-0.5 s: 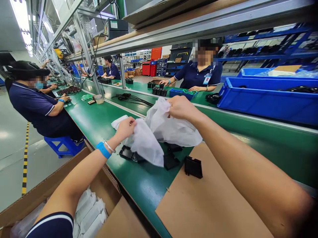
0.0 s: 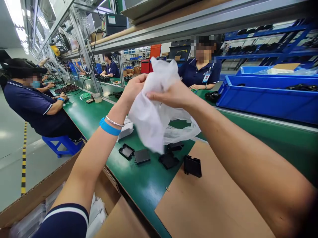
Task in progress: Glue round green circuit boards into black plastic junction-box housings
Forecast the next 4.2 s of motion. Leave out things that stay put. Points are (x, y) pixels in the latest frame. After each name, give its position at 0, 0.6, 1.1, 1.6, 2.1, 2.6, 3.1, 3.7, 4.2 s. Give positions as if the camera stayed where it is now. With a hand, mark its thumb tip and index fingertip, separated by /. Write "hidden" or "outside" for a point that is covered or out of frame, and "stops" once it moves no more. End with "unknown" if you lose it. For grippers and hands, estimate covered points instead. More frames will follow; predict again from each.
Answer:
bunch of white wrapping sleeves: (155, 106) (172, 121) (158, 125) (139, 124) (147, 97) (158, 122) (150, 122) (142, 116) (146, 113)
left hand: (147, 81)/(149, 83) (125, 132)/(124, 130) (127, 119)/(127, 119) (127, 131)/(127, 132) (124, 125)/(122, 121) (122, 128)/(120, 126) (125, 114)/(124, 114) (126, 122)/(126, 123) (125, 120)/(125, 120)
right hand: (156, 81)/(158, 75) (136, 129)/(140, 126) (130, 128)/(132, 125) (130, 114)/(133, 114) (151, 72)/(150, 74) (129, 124)/(130, 121) (127, 118)/(128, 115) (129, 109)/(131, 106) (131, 105)/(133, 102)

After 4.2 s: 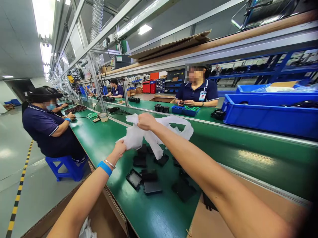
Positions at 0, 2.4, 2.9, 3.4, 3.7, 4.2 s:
black plastic housing: hidden (184, 169) (184, 169) (184, 169) (183, 172) (190, 177)
black plastic housing: (184, 190) (184, 190) (184, 190) (184, 190) (185, 191) (198, 201)
black plastic housing: (210, 202) (210, 202) (210, 202) (210, 202) (210, 202) (219, 205)

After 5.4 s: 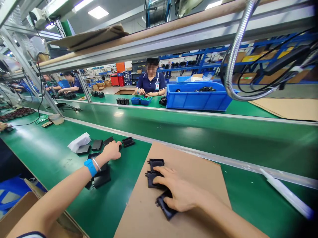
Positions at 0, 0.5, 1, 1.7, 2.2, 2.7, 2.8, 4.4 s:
black plastic housing: (128, 141) (130, 141) (175, 160) (182, 166) hidden hidden hidden hidden
black plastic housing: hidden (132, 153) (178, 174) (185, 182) hidden hidden hidden hidden
black plastic housing: (157, 165) (169, 174) (180, 199) (187, 199) hidden hidden hidden (197, 206)
black plastic housing: (155, 180) (169, 192) (181, 224) (185, 221) hidden hidden hidden (196, 229)
black plastic housing: (167, 205) (178, 216) outside outside hidden hidden hidden outside
left hand: (122, 149)/(121, 144) (134, 149)/(133, 144) (175, 167)/(176, 166) (194, 179)/(192, 177) unknown
right hand: (168, 198)/(154, 186) (182, 203)/(178, 205) outside outside/(193, 234) unknown

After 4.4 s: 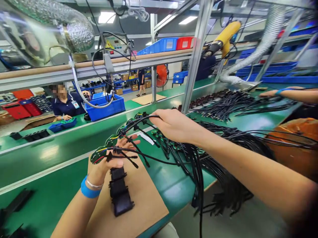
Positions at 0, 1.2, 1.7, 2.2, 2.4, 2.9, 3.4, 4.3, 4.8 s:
round green circuit board with cables: (139, 118) (107, 133) (109, 141) (117, 153) (118, 155) (108, 147) (113, 154) (111, 154) (110, 152)
round green circuit board with cables: (131, 124) (97, 139) (106, 151) (122, 166) (124, 169) (123, 171) (123, 171) (123, 171) (117, 165)
round green circuit board with cables: (122, 132) (79, 149) (92, 164) (120, 179) (122, 178) (120, 176) stops
round green circuit board with cables: (111, 141) (64, 158) (78, 182) (121, 196) (124, 192) (121, 187) stops
round green circuit board with cables: (99, 155) (57, 166) (67, 206) (128, 221) (131, 218) hidden hidden hidden hidden
left hand: (119, 163)/(131, 143) (91, 146)/(118, 138) (81, 191)/(100, 162) (104, 204)/(109, 174) (112, 194)/(113, 180) (99, 158)/(97, 165) (98, 164)/(98, 168) (97, 167)/(96, 168) (104, 172)/(103, 176)
right hand: (152, 116)/(153, 125) (116, 132)/(118, 138) (129, 133)/(132, 136) (174, 143)/(170, 139) (127, 162)/(123, 155) (121, 149)/(122, 147) (127, 151)/(127, 155) (125, 152)/(123, 154) (120, 167)/(120, 161)

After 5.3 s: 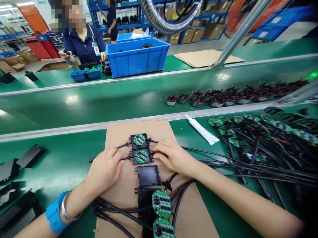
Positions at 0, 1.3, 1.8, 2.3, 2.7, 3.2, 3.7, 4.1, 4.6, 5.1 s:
round green circuit board with cables: (161, 204) (147, 177) (143, 173) stops
round green circuit board with cables: (163, 229) (163, 229) (163, 229) outside (156, 223) (145, 202) (143, 197) stops
round green circuit board with cables: hidden hidden outside outside outside outside outside outside (150, 232) (148, 236)
left hand: (122, 161)/(122, 162) (125, 182)/(128, 184) (122, 176)/(122, 179) (136, 224)/(142, 229) (127, 213)/(129, 219) (122, 201)/(120, 208) (123, 213)/(127, 207) outside (127, 234)/outside (138, 195)/(134, 200)
right hand: (156, 155)/(154, 154) (166, 178)/(161, 175) (160, 173)/(155, 172) outside (169, 226)/(167, 210) (158, 203)/(158, 192) (174, 211)/(167, 202) outside (180, 222)/(184, 232) (204, 133)/(209, 136)

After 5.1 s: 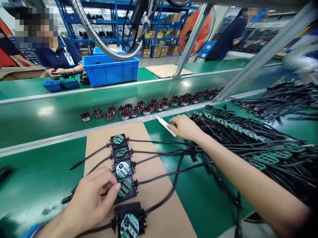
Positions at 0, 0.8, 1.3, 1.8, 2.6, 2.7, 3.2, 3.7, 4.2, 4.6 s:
white glue tube: (166, 126) (119, 127) (117, 124) (117, 125) (124, 124) (123, 123) (125, 122) (117, 135) (122, 137) (122, 133)
left hand: (116, 186)/(114, 191) (106, 122)/(115, 125) (119, 163)/(121, 149) (119, 163)/(120, 149) (118, 168)/(122, 155) (118, 171)/(124, 159) (117, 180)/(124, 164) stops
right hand: (167, 128)/(170, 130) (108, 126)/(106, 119) (109, 110)/(113, 121) (109, 111)/(112, 123) (115, 110)/(120, 122) (114, 110)/(119, 121) (116, 110)/(120, 122) (107, 122)/(113, 134) (113, 123)/(119, 135) (112, 120)/(119, 132)

